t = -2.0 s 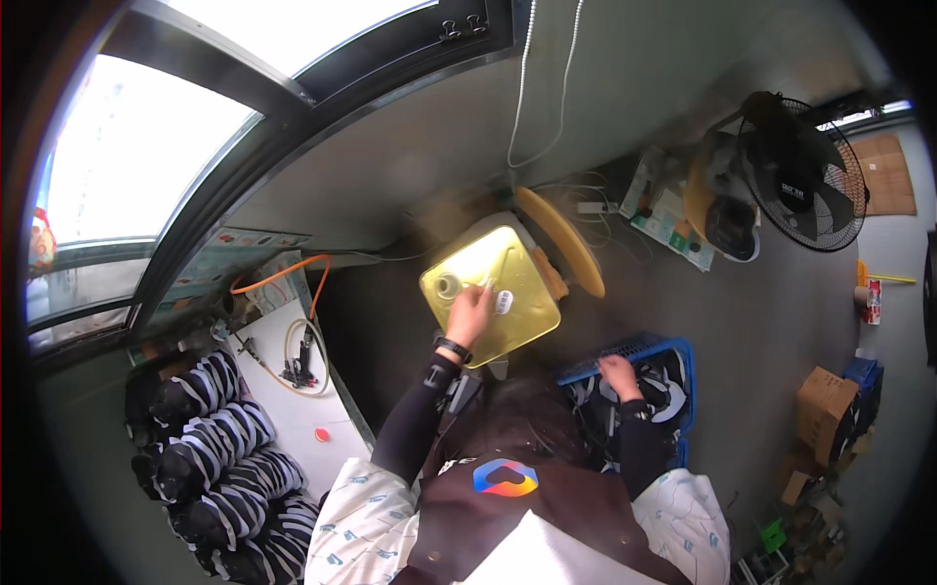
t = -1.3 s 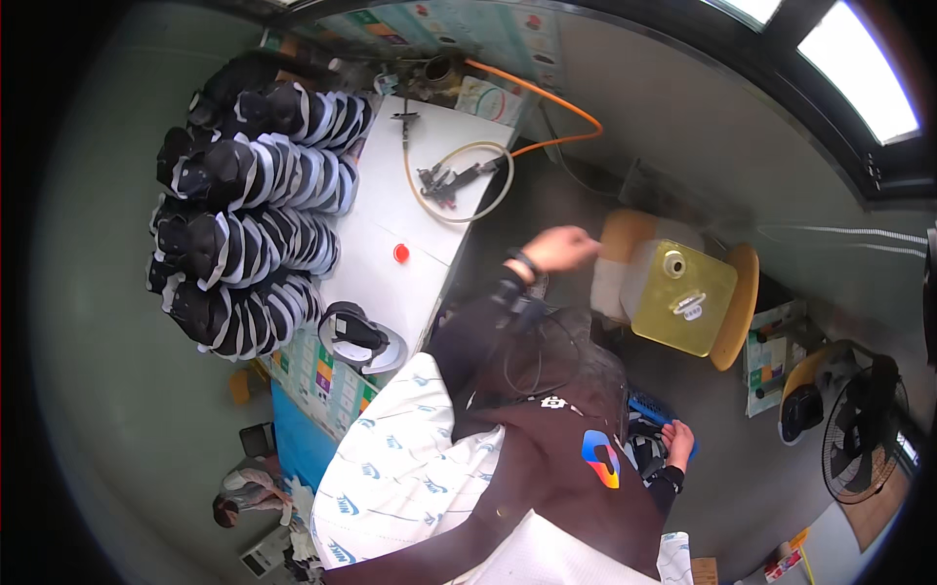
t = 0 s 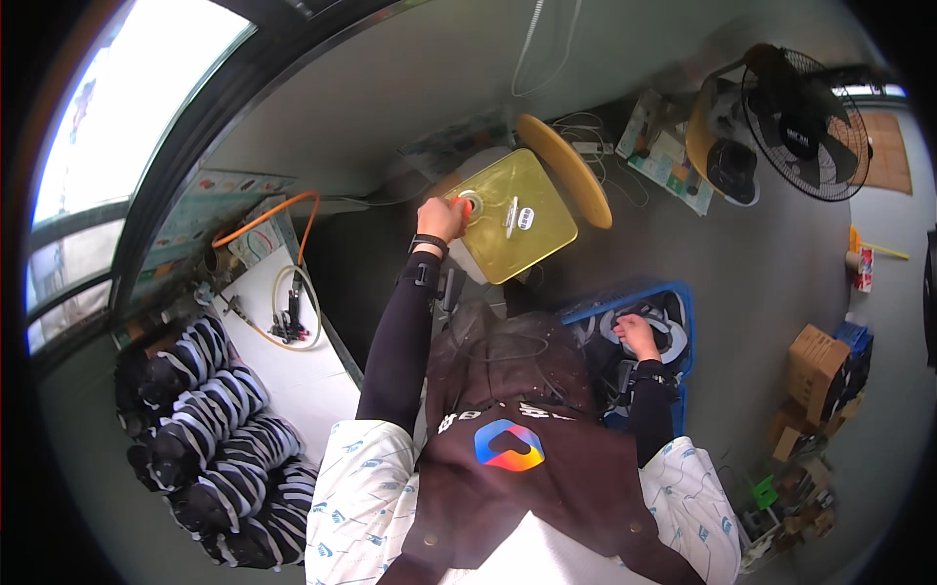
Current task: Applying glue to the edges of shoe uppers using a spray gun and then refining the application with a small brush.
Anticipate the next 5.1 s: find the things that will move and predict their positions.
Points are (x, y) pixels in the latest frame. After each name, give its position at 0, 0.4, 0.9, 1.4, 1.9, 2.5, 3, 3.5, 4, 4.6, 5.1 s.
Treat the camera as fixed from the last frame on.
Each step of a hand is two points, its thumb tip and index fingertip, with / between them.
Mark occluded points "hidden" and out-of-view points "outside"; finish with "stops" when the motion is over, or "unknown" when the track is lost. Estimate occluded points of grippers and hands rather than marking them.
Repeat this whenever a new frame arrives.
yellow plastic jug: (509, 216) (509, 216) (509, 216) (509, 216) (509, 216) (499, 211) (392, 282) (366, 275) hidden hidden hidden
red screw cap: (466, 209) (455, 205) (459, 209) (456, 207) (450, 207) (451, 210) (350, 278) hidden hidden hidden hidden
metal pot lid with dip tube and hose: (231, 304) (231, 304) (231, 304) (231, 304) (231, 304) (231, 304) (231, 304) (231, 304) (231, 304) (237, 310) (208, 306)
left hand: (463, 200)/(460, 220) (452, 199)/(454, 214) (457, 204)/(453, 219) (448, 204)/(443, 201) (450, 207)/(448, 218) (507, 206)/(501, 219) (397, 273)/(396, 288) (365, 272)/(363, 278) (370, 262)/(370, 266) (260, 316)/(252, 327) (224, 316)/(224, 321)
right hand: (618, 316)/(616, 321) (616, 318)/(612, 320) (608, 314)/(605, 317) (608, 302)/(605, 307) (605, 299)/(602, 301) (604, 305)/(602, 309) (626, 298)/(624, 303) (665, 322)/(666, 328) (631, 281)/(638, 285) (469, 262)/(477, 256) (451, 237)/(459, 236)

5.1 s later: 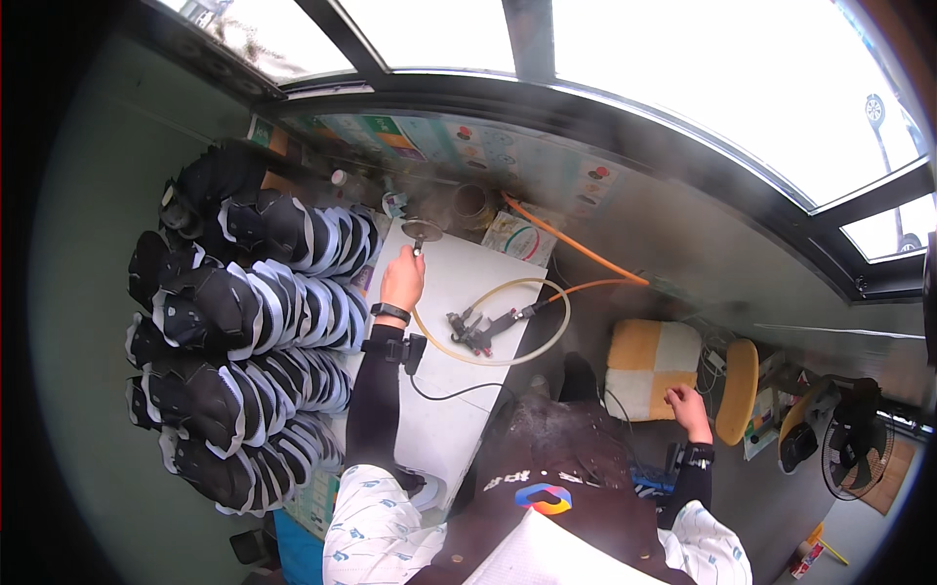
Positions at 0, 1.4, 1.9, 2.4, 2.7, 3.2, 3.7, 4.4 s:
metal pot lid with dip tube and hose: (422, 230) (451, 169) (456, 181) (453, 187) (457, 186) (459, 180) (458, 184) (360, 302)
glue spray gun: (479, 331) (479, 331) (479, 331) (479, 331) (479, 331) (479, 331) (479, 331) (466, 348)
left hand: (423, 256)/(413, 257) (462, 205)/(446, 210) (455, 212)/(458, 188) (463, 208)/(461, 201) (463, 205)/(458, 202) (460, 206)/(462, 201) (458, 209)/(458, 200) (434, 573)/(435, 576)
right hand: (671, 391)/(671, 392) (662, 333)/(661, 332) (656, 350)/(657, 352) (648, 359)/(650, 359) (639, 354)/(641, 354) (640, 355)/(642, 355) (622, 341)/(624, 341) (514, 342)/(485, 328)

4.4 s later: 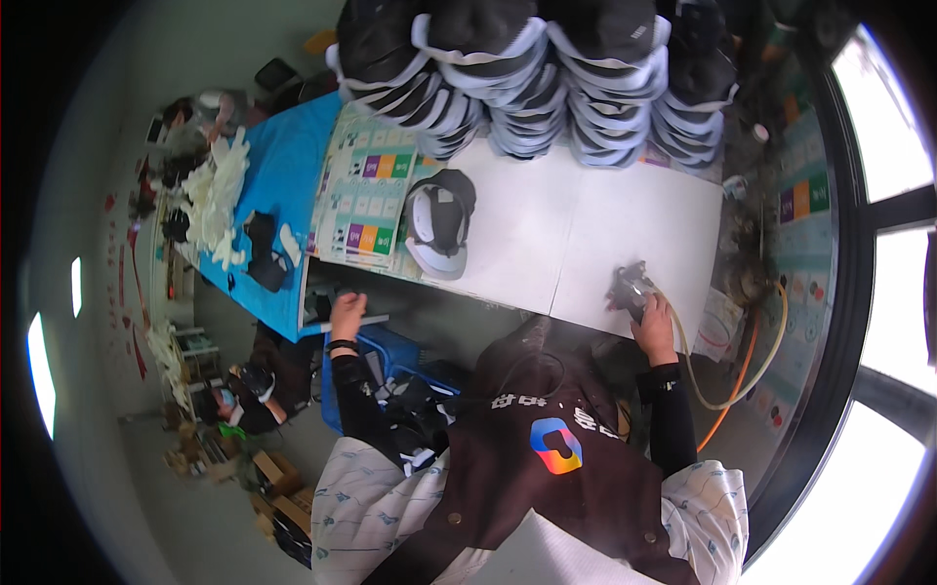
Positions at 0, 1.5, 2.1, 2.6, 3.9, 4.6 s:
glue spray gun: (632, 290) (662, 314) (666, 317) (666, 317) (665, 302) (643, 265)
black and grey shoe upper: (439, 222) (574, 262) (576, 261) (587, 242) (607, 235) (604, 237)
left hand: (370, 292)/(363, 291) (531, 260)/(529, 249) (488, 248)/(519, 259) (542, 252)/(544, 235) (605, 209)/(611, 207) (597, 215)/(608, 216)
right hand: (638, 330)/(649, 302) (658, 334)/(668, 319) (593, 297)/(591, 275) (596, 284)/(600, 262) (662, 324)/(669, 307) (652, 285)/(647, 276)

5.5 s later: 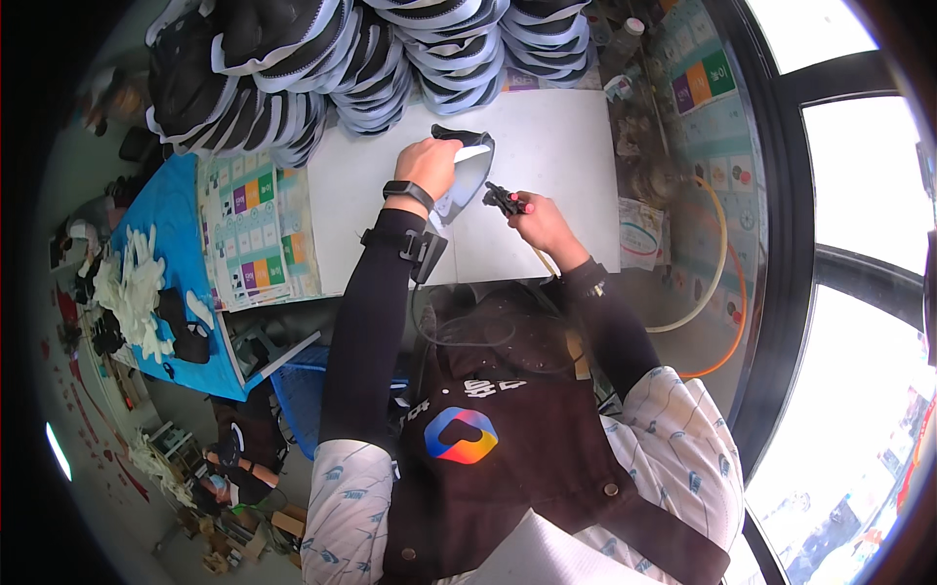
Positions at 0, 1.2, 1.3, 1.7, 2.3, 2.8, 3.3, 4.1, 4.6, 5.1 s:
glue spray gun: (504, 202) (503, 229) (498, 231) (503, 252) (547, 219) (539, 224) (539, 224) (541, 218) (497, 214) (494, 213)
black and grey shoe upper: (461, 173) (433, 220) (433, 220) (422, 225) (449, 251) (428, 193) (457, 197) (445, 196) stops
left hand: (446, 157)/(455, 154) (388, 226)/(389, 209) (379, 218)/(384, 204) (405, 206)/(417, 185) (412, 255)/(403, 240) (404, 193)/(386, 197) (466, 251)/(426, 199) (403, 225)/(402, 202) (410, 208)/(403, 196) (414, 211)/(406, 198)
right hand: (515, 207)/(513, 206) (508, 243)/(504, 236) (510, 246)/(505, 239) (509, 271)/(509, 259) (492, 228)/(511, 211) (460, 182)/(489, 204) (450, 188)/(468, 206) (549, 241)/(548, 226) (502, 223)/(504, 220) (502, 222)/(503, 219)

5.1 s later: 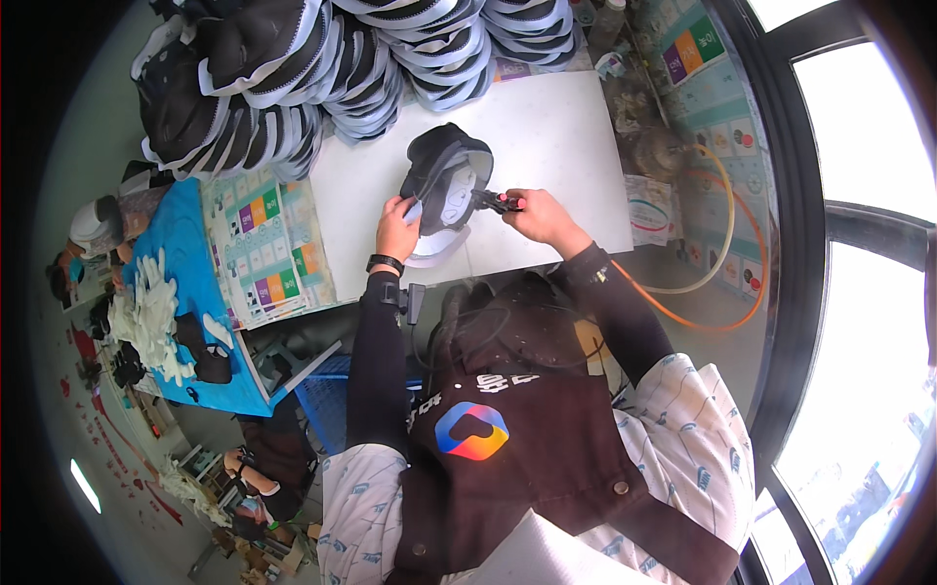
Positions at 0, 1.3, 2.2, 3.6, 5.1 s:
glue spray gun: (498, 202) (508, 203) (505, 217) (614, 199) (561, 208)
black and grey shoe upper: (445, 189) (447, 190) hidden (474, 204) (415, 212)
right hand: (508, 211)/(509, 207) (518, 219)/(518, 213) (513, 230)/(514, 225) (601, 217)/(599, 210) (567, 228)/(570, 221)

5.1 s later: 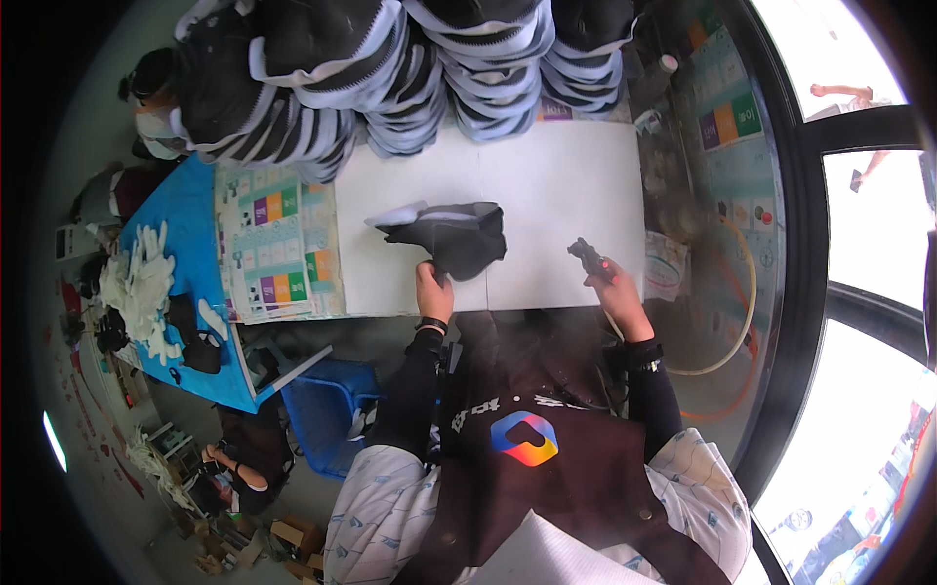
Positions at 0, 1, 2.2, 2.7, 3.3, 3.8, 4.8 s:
glue spray gun: (590, 259) (596, 261) (549, 292) (551, 279) (547, 277) (531, 287) (534, 280)
black and grey shoe upper: (447, 237) (485, 291) (492, 243) (495, 242) (495, 241) (494, 242) (496, 250)
left hand: (446, 279)/(432, 267) (440, 294)/(431, 295) (501, 198)/(488, 198) (512, 198)/(502, 189) (508, 196)/(501, 190) (511, 196)/(501, 189) (503, 211)/(496, 198)
right hand: (591, 277)/(593, 270) (596, 279)/(595, 272) (554, 312)/(557, 300) (557, 297)/(559, 292) (551, 293)/(551, 287) (542, 300)/(541, 296) (543, 298)/(540, 289)

